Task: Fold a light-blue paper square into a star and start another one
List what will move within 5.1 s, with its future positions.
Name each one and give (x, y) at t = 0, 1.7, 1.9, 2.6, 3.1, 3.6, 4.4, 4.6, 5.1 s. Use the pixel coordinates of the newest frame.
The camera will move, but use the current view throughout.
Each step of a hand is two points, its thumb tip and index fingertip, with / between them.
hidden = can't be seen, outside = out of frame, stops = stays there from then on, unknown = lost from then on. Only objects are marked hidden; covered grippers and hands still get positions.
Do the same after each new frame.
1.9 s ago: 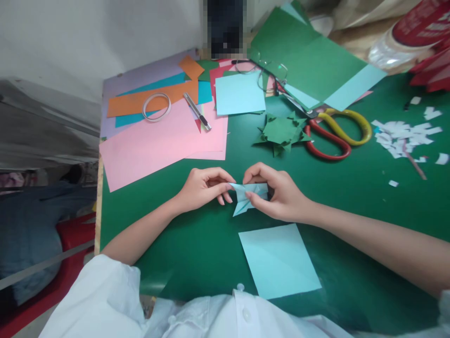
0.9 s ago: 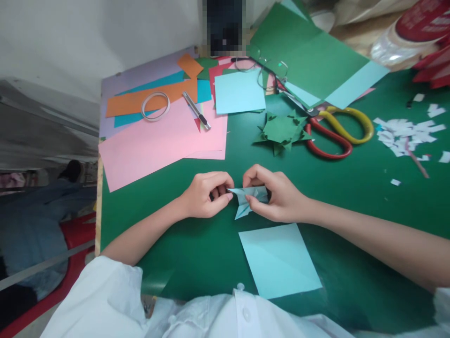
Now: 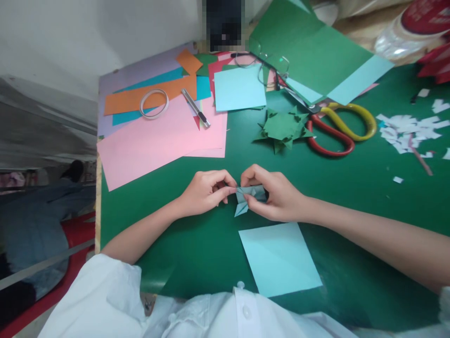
partly folded light-blue paper star: (246, 196) (243, 196) (241, 194) (244, 187) (251, 187) (246, 188) (247, 193) stops
left hand: (237, 190)/(233, 192) (242, 195)/(237, 198) (238, 191)/(235, 196) (233, 183)/(241, 189) (232, 186)/(239, 182) (233, 186)/(233, 183) (232, 182)/(229, 184) (231, 182)/(226, 182) (228, 182)/(225, 182)

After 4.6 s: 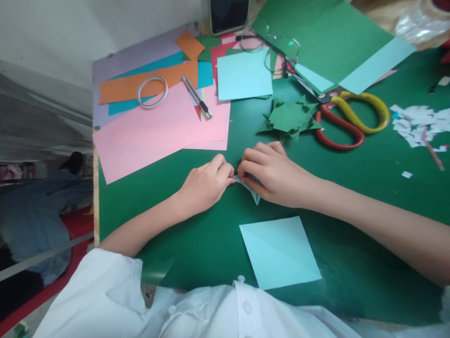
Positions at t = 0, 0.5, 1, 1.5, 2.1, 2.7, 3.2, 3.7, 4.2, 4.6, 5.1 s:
partly folded light-blue paper star: (249, 188) (248, 187) (249, 180) (248, 181) (249, 171) (243, 178) (243, 180) (243, 180) (242, 183) (240, 185) (235, 182)
left hand: (232, 176)/(227, 176) (230, 176)/(227, 176) (225, 175)/(229, 171) (235, 184)/(231, 178) (231, 172)/(224, 175) (232, 180)/(239, 168) (234, 181)/(239, 168) (235, 181)/(239, 169) (238, 183)/(236, 176) (237, 183)/(230, 176) (234, 181)/(237, 170)
right hand: (239, 174)/(244, 176) (239, 175)/(244, 178) (240, 175)/(239, 168) (237, 182)/(240, 175) (247, 168)/(254, 152) (246, 173)/(244, 167) (247, 171)/(246, 169) (248, 170)/(247, 168) (249, 172)/(246, 175) (244, 176)/(245, 178) (244, 178)/(238, 174)

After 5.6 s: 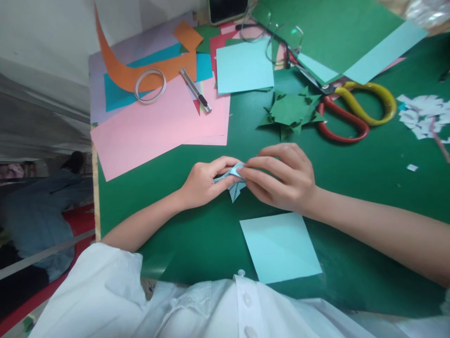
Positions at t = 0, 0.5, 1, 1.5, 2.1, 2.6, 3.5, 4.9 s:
partly folded light-blue paper star: (236, 180) (236, 181) (238, 183) (237, 184) (237, 184) (237, 184) (242, 178) (245, 185)
left hand: (239, 177)/(242, 166) (242, 178)/(242, 168) (246, 182)/(237, 173) (241, 175)/(240, 172) (242, 176)/(237, 174) (242, 175)/(237, 178) (236, 169)/(233, 177) (235, 171)/(239, 175)
right hand: (243, 173)/(241, 171) (242, 171)/(241, 169) (242, 167)/(248, 172) (241, 173)/(250, 173) (243, 167)/(245, 169) (242, 167)/(247, 172) (236, 175)/(244, 179) (241, 175)/(255, 183)

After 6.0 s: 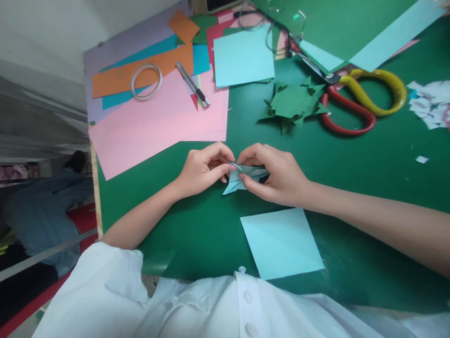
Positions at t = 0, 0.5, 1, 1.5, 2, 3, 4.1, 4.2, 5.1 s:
partly folded light-blue paper star: (239, 177) (240, 179) (238, 177) (239, 178) (239, 180) (242, 182) (242, 185) stops
left hand: (239, 167)/(231, 164) (231, 173)/(234, 171) (229, 170)/(233, 172) (231, 171)/(233, 172) (231, 171)/(234, 177) (237, 176)/(233, 175) (245, 180)/(233, 183) (244, 178)/(231, 181) (242, 178)/(232, 176)
right hand: (242, 172)/(242, 166) (240, 176)/(239, 168) (237, 175)/(243, 176) (237, 175)/(246, 180) (237, 177)/(244, 180) (241, 178)/(248, 183) stops

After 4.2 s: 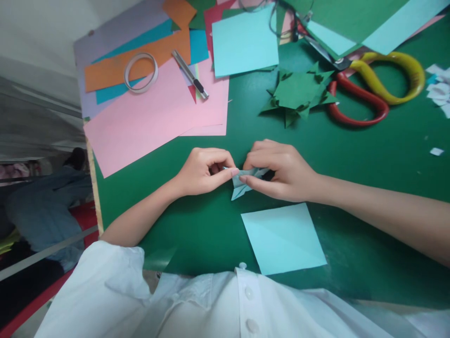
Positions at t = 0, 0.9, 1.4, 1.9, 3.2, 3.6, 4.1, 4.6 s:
left hand: (245, 174)/(232, 177) (243, 174)/(232, 171) (239, 165)/(235, 168) (238, 166)/(235, 171) (236, 165)/(229, 172) (242, 175)/(234, 174) (243, 177)/(227, 176) (241, 172)/(227, 176)
right hand: (241, 176)/(247, 179) (242, 169)/(249, 176) (245, 167)/(250, 176) (244, 170)/(250, 177) (242, 171)/(249, 178) (241, 174)/(248, 179) stops

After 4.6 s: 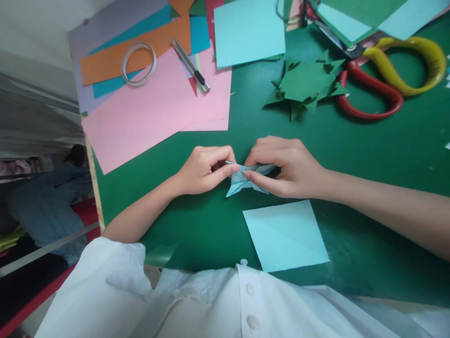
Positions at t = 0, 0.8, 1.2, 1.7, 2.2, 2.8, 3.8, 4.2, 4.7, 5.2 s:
left hand: (244, 168)/(229, 172) (245, 173)/(244, 167) (237, 170)/(235, 167) (234, 166)/(228, 163) (233, 163)/(227, 163) (228, 164)/(227, 162) (225, 161)/(228, 159) (236, 168)/(226, 162) (239, 162)/(228, 164) (236, 159)/(229, 162)
right hand: (243, 173)/(248, 177) (249, 167)/(252, 164) (244, 168)/(247, 163) (243, 168)/(245, 162) (240, 164)/(244, 164) (238, 164)/(246, 165) (239, 164)/(247, 162) (239, 163)/(248, 162) (242, 163)/(246, 162) (240, 166)/(244, 157)

